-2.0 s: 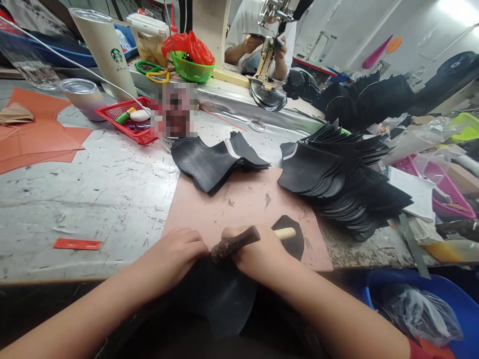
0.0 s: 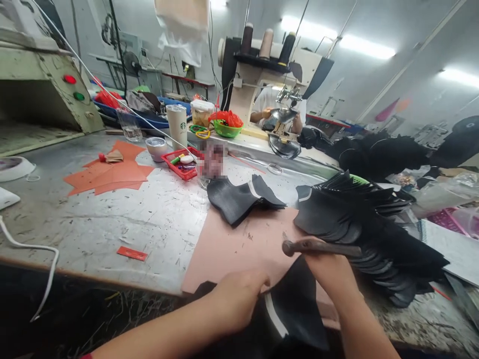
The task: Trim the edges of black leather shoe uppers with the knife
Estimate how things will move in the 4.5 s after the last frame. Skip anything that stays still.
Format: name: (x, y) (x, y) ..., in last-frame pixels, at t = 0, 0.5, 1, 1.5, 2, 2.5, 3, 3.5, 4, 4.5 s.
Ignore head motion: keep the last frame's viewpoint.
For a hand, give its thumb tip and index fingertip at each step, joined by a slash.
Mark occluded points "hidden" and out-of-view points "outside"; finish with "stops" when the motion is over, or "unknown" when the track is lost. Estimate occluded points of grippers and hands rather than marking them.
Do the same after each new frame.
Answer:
hammer with wooden handle: (320, 248) (339, 268) (343, 275) (353, 275) (328, 271) (332, 270) (327, 267) (319, 271) (314, 277) (312, 265)
black leather shoe upper: (277, 314) (122, 211) (153, 206) stops
black leather shoe upper: (244, 195) (244, 195) (253, 186) (265, 239) (284, 326) (294, 331) (285, 327) (282, 328) (277, 330) (275, 307)
left hand: (251, 292)/(269, 286) (127, 183)/(138, 192) (257, 187)/(255, 187) unknown
right hand: (309, 252)/(298, 247) (329, 268)/(315, 264) (326, 265)/(315, 261) (338, 267)/(328, 267) (322, 268)/(317, 269) (324, 262)/(317, 263) (321, 267)/(315, 269) (315, 271)/(308, 273) (310, 274)/(301, 277) (306, 268)/(300, 270)

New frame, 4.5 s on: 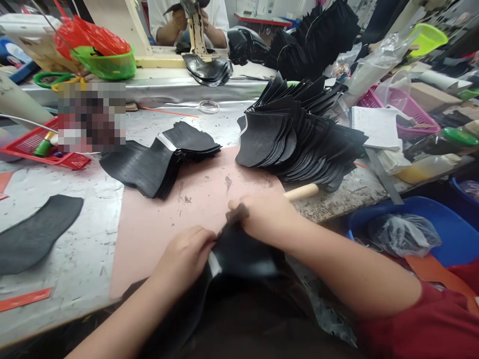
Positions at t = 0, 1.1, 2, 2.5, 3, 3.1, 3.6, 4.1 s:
hammer with wooden handle: (244, 211) (233, 212) (229, 227) (224, 223) (210, 235) (204, 243) (198, 244) (185, 251)
black leather shoe upper: (223, 264) (214, 255) (211, 263) (209, 264) (203, 280) (195, 292) (190, 297) (186, 303)
left hand: (211, 241)/(217, 243) (199, 246)/(210, 244) (192, 254)/(203, 254) (181, 260)/(195, 260) (166, 269)/(184, 269) (163, 271)/(182, 271) (150, 279)/(169, 280) (134, 290)/(158, 290)
right hand: (238, 218)/(236, 221) (225, 221)/(225, 224) (217, 231)/(214, 236) (214, 233)/(211, 237) (202, 244)/(200, 249) (197, 247)/(194, 251) (189, 252)/(186, 256) (176, 263)/(174, 268)

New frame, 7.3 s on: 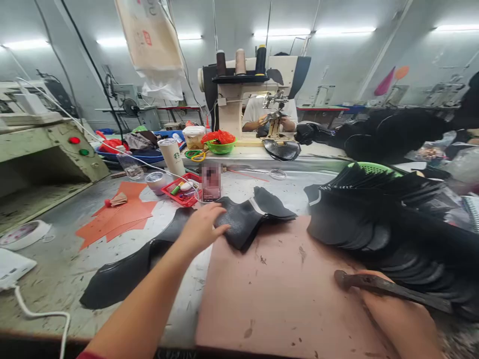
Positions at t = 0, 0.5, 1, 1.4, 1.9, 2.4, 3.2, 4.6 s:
hammer with wooden handle: hidden (384, 287) (368, 281) (355, 277) (350, 269) (355, 274) (346, 284) (324, 301)
black leather shoe upper: (247, 213) (271, 206) (331, 348) (318, 352) (324, 358) (319, 357) (309, 358) (294, 354)
left hand: (225, 227)/(224, 213) (267, 217)/(269, 219) (327, 305)/(321, 309) (316, 292)/(322, 291) (316, 292)/(324, 293) (317, 295)/(319, 298) (310, 304)/(313, 308) (286, 316)/(291, 324)

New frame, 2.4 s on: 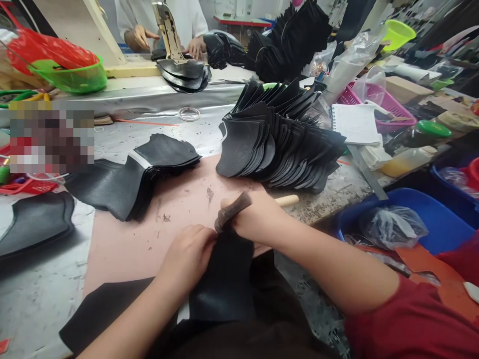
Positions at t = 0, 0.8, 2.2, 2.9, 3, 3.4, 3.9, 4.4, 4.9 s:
hammer with wooden handle: (239, 207) (231, 221) (211, 247) (205, 253) (202, 258) (190, 275) (182, 278) (163, 290) (142, 294)
black leather shoe upper: (208, 294) (198, 302) (185, 308) (175, 317) (175, 315) (173, 316) (163, 332) (144, 352) outside
left hand: (212, 241)/(217, 241) (203, 254)/(210, 253) (177, 280)/(189, 279) (156, 297)/(170, 295) (154, 300)/(171, 295) (145, 301)/(169, 297) (128, 308)/(150, 311) (106, 320)/(132, 322) (87, 330)/(116, 327)
right hand: (233, 213)/(234, 214) (226, 227)/(224, 230) (207, 256)/(206, 259) (194, 264)/(193, 267) (191, 267)/(190, 269) (183, 278)/(181, 284) (174, 286)/(172, 290) (155, 298)/(154, 301) (134, 305)/(132, 310)

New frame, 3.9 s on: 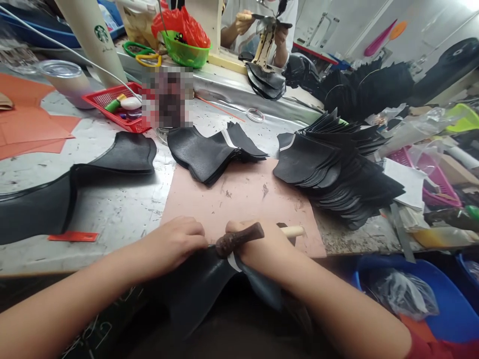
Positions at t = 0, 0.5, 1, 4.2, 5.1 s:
hammer with wooden handle: (247, 236) (228, 239) (213, 234) (315, 214) (315, 212)
black leather shoe upper: (219, 271) (204, 279) (200, 281) (150, 148) (150, 148)
left hand: (196, 240)/(207, 251) (177, 241)/(192, 253) (160, 242)/(180, 251) (133, 98)/(127, 101) (230, 147)/(228, 147)
right hand: (240, 239)/(234, 242) (222, 242)/(217, 244) (207, 239)/(201, 243) (298, 212)/(293, 207) (307, 207)/(301, 204)

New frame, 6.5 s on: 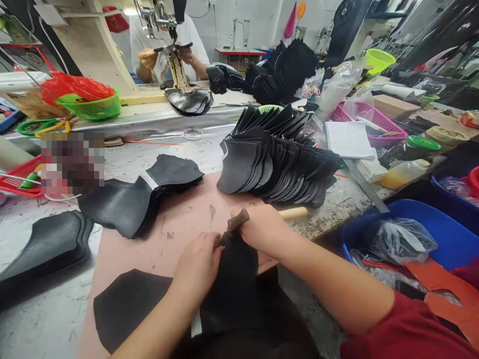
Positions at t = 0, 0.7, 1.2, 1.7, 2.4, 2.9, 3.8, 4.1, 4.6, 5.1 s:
hammer with wooden handle: (244, 217) (237, 215) (241, 220) (235, 233) (230, 238) (220, 250) (212, 260) (210, 266) (193, 276) (182, 278)
black leather shoe upper: (211, 304) (212, 307) (208, 305) (204, 307) (198, 309) (196, 309) (192, 311) (193, 310) (192, 310) (188, 318)
left hand: (218, 247)/(221, 242) (218, 247)/(225, 243) (218, 251)/(222, 252) (212, 259)/(217, 261) (197, 275)/(208, 276) (186, 283)/(200, 284) (167, 299)/(180, 298) (163, 301)/(178, 299) (152, 303)/(173, 304) (133, 309)/(155, 314)
right hand: (240, 222)/(239, 225) (235, 219)/(239, 224) (238, 225)/(237, 226) (234, 236)/(233, 239) (225, 250)/(223, 251) (216, 259)/(216, 263) (204, 270)/(202, 271) (199, 274)/(197, 276) (187, 280)/(187, 285) (176, 291)/(174, 295)

